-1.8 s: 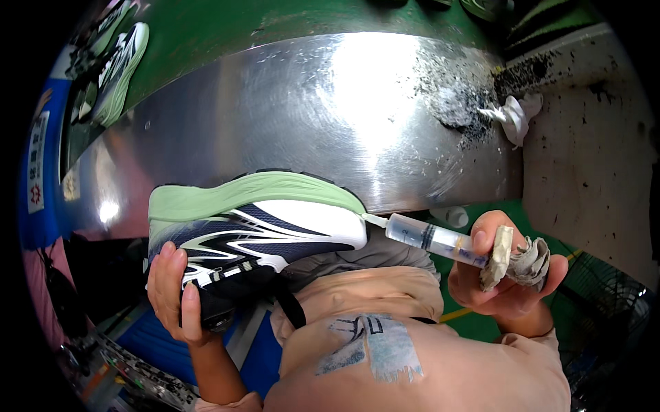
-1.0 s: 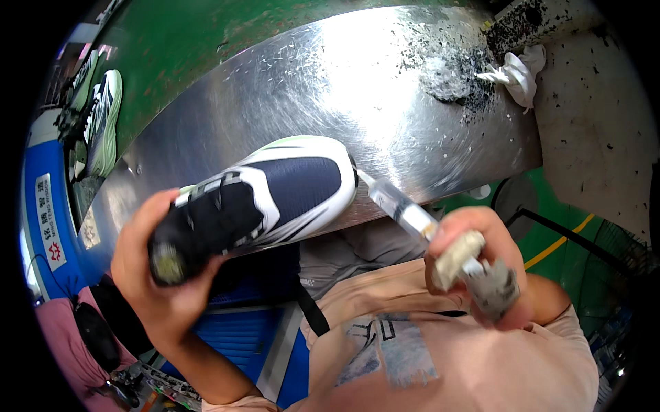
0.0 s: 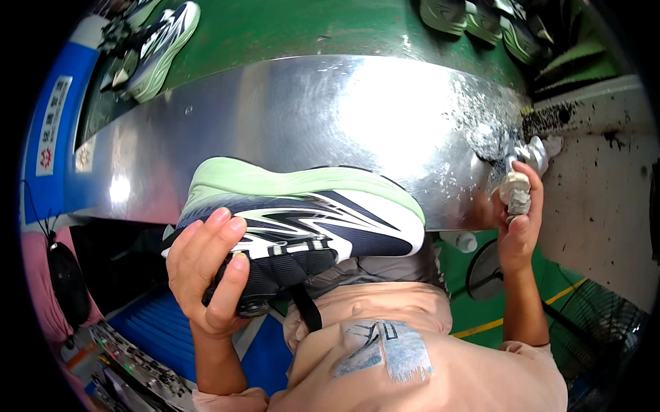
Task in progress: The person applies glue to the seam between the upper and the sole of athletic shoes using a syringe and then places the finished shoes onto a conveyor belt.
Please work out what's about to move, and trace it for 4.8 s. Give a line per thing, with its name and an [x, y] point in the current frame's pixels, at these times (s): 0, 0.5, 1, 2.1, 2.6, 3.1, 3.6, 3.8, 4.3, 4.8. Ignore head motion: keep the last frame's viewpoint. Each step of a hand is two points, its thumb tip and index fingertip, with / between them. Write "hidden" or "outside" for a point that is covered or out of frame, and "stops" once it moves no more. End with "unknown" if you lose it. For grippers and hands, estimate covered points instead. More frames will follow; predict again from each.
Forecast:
glue syringe with taped plunger: [514, 183] [524, 189] [409, 202] [437, 182] [442, 186] [464, 212] [468, 186] [472, 183] [480, 176] [488, 169]
navy and white sneaker with green sole: [299, 221] [296, 222] [286, 230] outside outside stops
navy and white sneaker with green sole: [163, 49] [163, 49] [163, 49] [163, 49] [163, 49] [203, 30] [244, 82] [247, 98] [257, 76] [260, 86]
left hand: [269, 268]/[240, 255] [256, 272]/[250, 271] [262, 282]/[254, 288] outside [123, 76]/[101, 81] [208, 39]/[183, 33] [240, 120]/[215, 89] [257, 136]/[214, 111] [280, 109]/[233, 84] [271, 136]/[238, 118]
right hand: [528, 223]/[510, 166] [608, 194]/[534, 183] [569, 113]/[414, 193] [415, 212]/[433, 163] [422, 223]/[435, 174] [437, 233]/[463, 196] [447, 207]/[468, 170] [445, 193]/[458, 160] [468, 163]/[467, 151] [474, 180]/[486, 158]

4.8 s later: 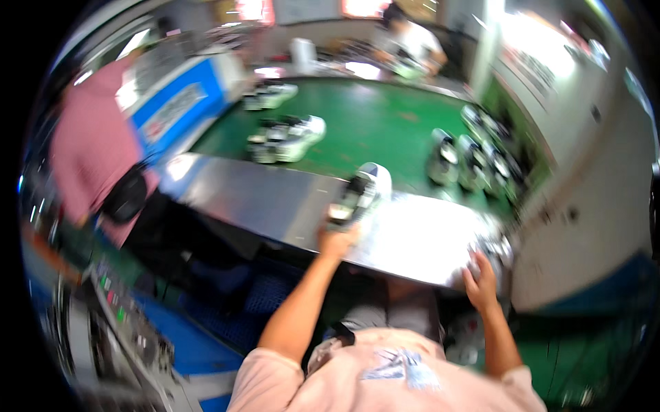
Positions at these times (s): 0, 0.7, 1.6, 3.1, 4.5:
glue syringe with taped plunger: [474, 263] [489, 284] [491, 263] [356, 194] [436, 262]
navy and white sneaker with green sole: [360, 197] [362, 213] [392, 213] [376, 255] [373, 247]
left hand: [355, 226]/[339, 210] [343, 247]/[329, 235] [382, 258]/[399, 233] [394, 286]/[395, 278] [380, 280]/[385, 273]
right hand: [466, 270]/[473, 256] [484, 296]/[491, 274] [489, 273]/[489, 259] [375, 144]/[352, 188] [495, 246]/[435, 261]

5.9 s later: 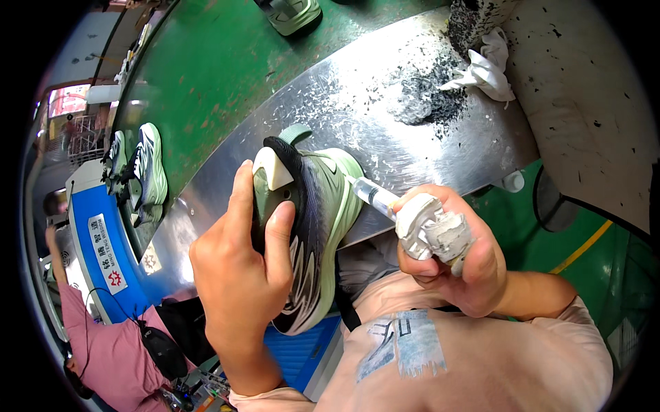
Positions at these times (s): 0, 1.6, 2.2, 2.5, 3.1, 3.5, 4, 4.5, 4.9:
glue syringe with taped plunger: [397, 209] [250, 295] [338, 290] [377, 279] [373, 297] [370, 266] [356, 276] [415, 163] [445, 151]
navy and white sneaker with green sole: [309, 232] [279, 285] [280, 286] [283, 282] [281, 268] [281, 244] [260, 228] [228, 37] [258, 6]
left hand: [279, 208]/[251, 166] [273, 331]/[268, 327] [266, 323]/[259, 326] [257, 317]/[248, 318] [265, 302]/[224, 292] [251, 275]/[216, 239] [220, 242]/[209, 197] [235, 39]/[203, 19] [169, 112]/[143, 118]
right hand: [515, 246]/[388, 203] [153, 288]/[251, 290] [374, 384]/[337, 290] [510, 298]/[377, 274] [450, 385]/[388, 289] [428, 390]/[380, 280] [391, 383]/[349, 294] [405, 222]/[405, 156] [424, 232]/[431, 171]

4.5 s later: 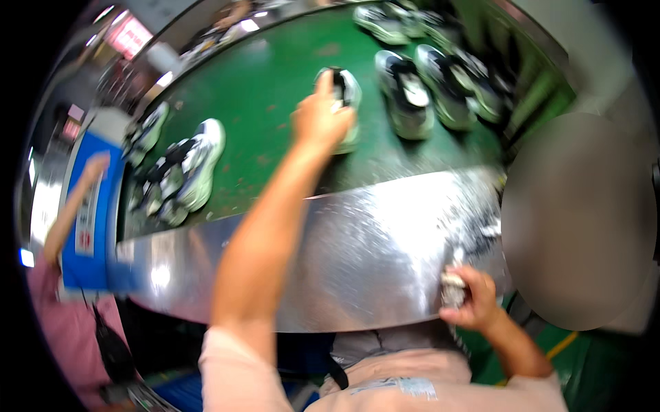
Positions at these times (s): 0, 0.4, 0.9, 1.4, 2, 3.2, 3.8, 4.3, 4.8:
glue syringe with taped plunger: [454, 280] [472, 275] [456, 275] [447, 286] [481, 273] [243, 309] [387, 351] [437, 335] [455, 318]
navy and white sneaker with green sole: [339, 108] [375, 96] stops
navy and white sneaker with green sole: [201, 165] [201, 165] [216, 161] [279, 273] [301, 312] [305, 314] [300, 332] [339, 323] [385, 316]
left hand: [345, 115]/[326, 75] [248, 138]/[221, 125] [206, 173]/[200, 169] [291, 323]/[253, 292] [331, 343]/[329, 321] [340, 380]/[342, 370] [330, 373]/[332, 368] [336, 358]/[319, 329] [368, 304]/[340, 295]
right hand: [434, 319]/[448, 274] [439, 329]/[458, 287] [435, 310]/[451, 270] [433, 319]/[443, 281] [482, 291]/[474, 263] [191, 288]/[246, 301] [483, 366]/[385, 354] [513, 332]/[435, 331] [508, 343]/[438, 314]

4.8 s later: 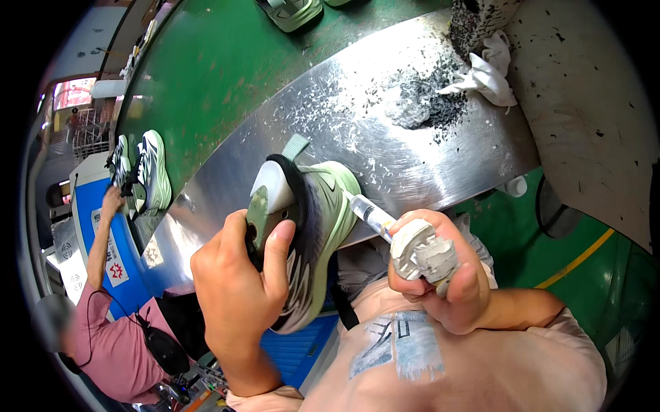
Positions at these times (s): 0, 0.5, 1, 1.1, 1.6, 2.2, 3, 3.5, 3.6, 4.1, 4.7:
glue syringe with taped plunger: [390, 229] [380, 268] [213, 253] [217, 280] [296, 308] [386, 292] [361, 280] [363, 265] [396, 202] [436, 148] [402, 168]
navy and white sneaker with green sole: [309, 237] [300, 246] [253, 283] [258, 281] [278, 283] [279, 279] [277, 238] [256, 205] [213, 139] [254, 14] [254, 14]
navy and white sneaker with green sole: [155, 170] [155, 170] [155, 170] [155, 170] [155, 170] [155, 170] [155, 170] [155, 170] [155, 170] [155, 170] [194, 182]
left hand: [284, 226]/[253, 223] [283, 212]/[253, 184] [244, 307]/[242, 309] [255, 314]/[250, 315] [264, 322]/[258, 323] [268, 306]/[231, 307] [239, 268]/[213, 223] [210, 211]/[208, 165] [183, 148]/[184, 111] [177, 103]/[148, 104] [169, 225]/[166, 211]
right hand: [486, 276]/[382, 222] [468, 285]/[387, 256] [171, 195]/[209, 245] [156, 232]/[219, 269] [220, 387]/[302, 309] [503, 353]/[398, 289] [405, 408]/[364, 291] [385, 375]/[360, 276] [398, 337]/[387, 216] [408, 233]/[418, 172] [388, 212]/[388, 159]

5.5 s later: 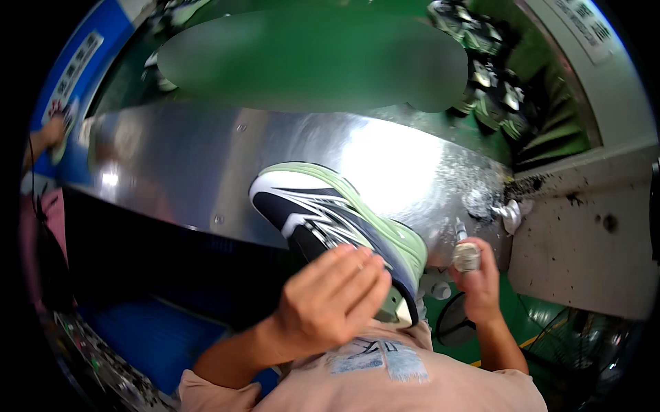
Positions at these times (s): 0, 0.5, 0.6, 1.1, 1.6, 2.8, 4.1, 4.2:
glue syringe with taped plunger: [464, 249] [303, 168] [295, 164] [304, 184] [403, 252] [471, 267] [357, 202] [342, 214]
navy and white sneaker with green sole: [340, 232] [334, 232] [336, 232] [333, 233] [319, 242] [410, 226] [311, 253] [298, 253]
left hand: [366, 288]/[379, 272] [374, 314]/[379, 299] [376, 315]/[380, 299] [372, 316]/[376, 301] [359, 317]/[368, 307] [385, 238]/[424, 198] [324, 283]/[333, 280] [316, 292]/[324, 288]
right hand: [470, 261]/[462, 239] [362, 85]/[289, 147] [345, 81]/[281, 144] [349, 93]/[318, 178] [521, 254]/[406, 251] [516, 287]/[452, 264] [417, 135]/[359, 188] [408, 129]/[349, 204]

